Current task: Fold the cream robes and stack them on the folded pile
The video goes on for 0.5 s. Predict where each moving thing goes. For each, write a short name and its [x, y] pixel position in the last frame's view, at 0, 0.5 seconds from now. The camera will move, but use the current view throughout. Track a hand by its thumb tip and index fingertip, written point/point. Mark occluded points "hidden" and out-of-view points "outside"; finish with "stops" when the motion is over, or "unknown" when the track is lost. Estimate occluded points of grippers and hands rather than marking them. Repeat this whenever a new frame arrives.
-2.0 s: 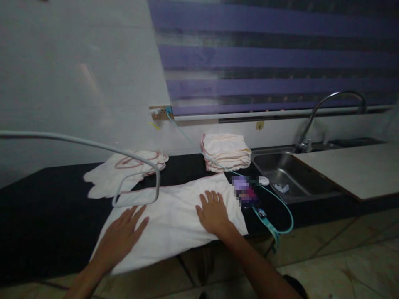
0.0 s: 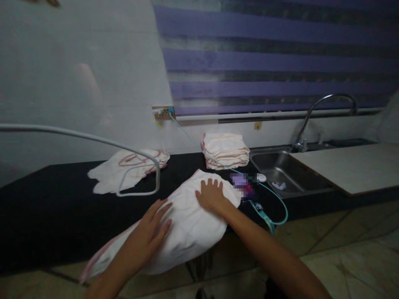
cream robe with pink trim: [181, 223] [199, 219]
left hand: [166, 225]/[171, 206] [196, 216]/[191, 204]
right hand: [197, 192]/[203, 185] [193, 193]/[191, 183]

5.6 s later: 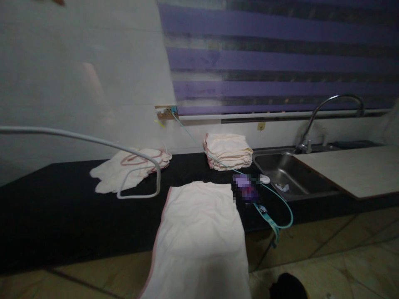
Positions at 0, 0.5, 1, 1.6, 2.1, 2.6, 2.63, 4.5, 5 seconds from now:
cream robe with pink trim: hidden [199, 224] [201, 214] [196, 210] [198, 207] [195, 209] [195, 208] [237, 170] [230, 133]

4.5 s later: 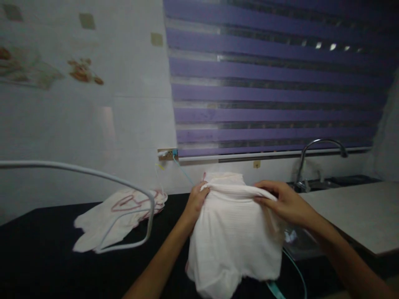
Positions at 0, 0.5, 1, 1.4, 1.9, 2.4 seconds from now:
cream robe with pink trim: [234, 234] [228, 175] [228, 189] stops
right hand: [253, 198]/[247, 191] [234, 158]/[235, 149] unknown

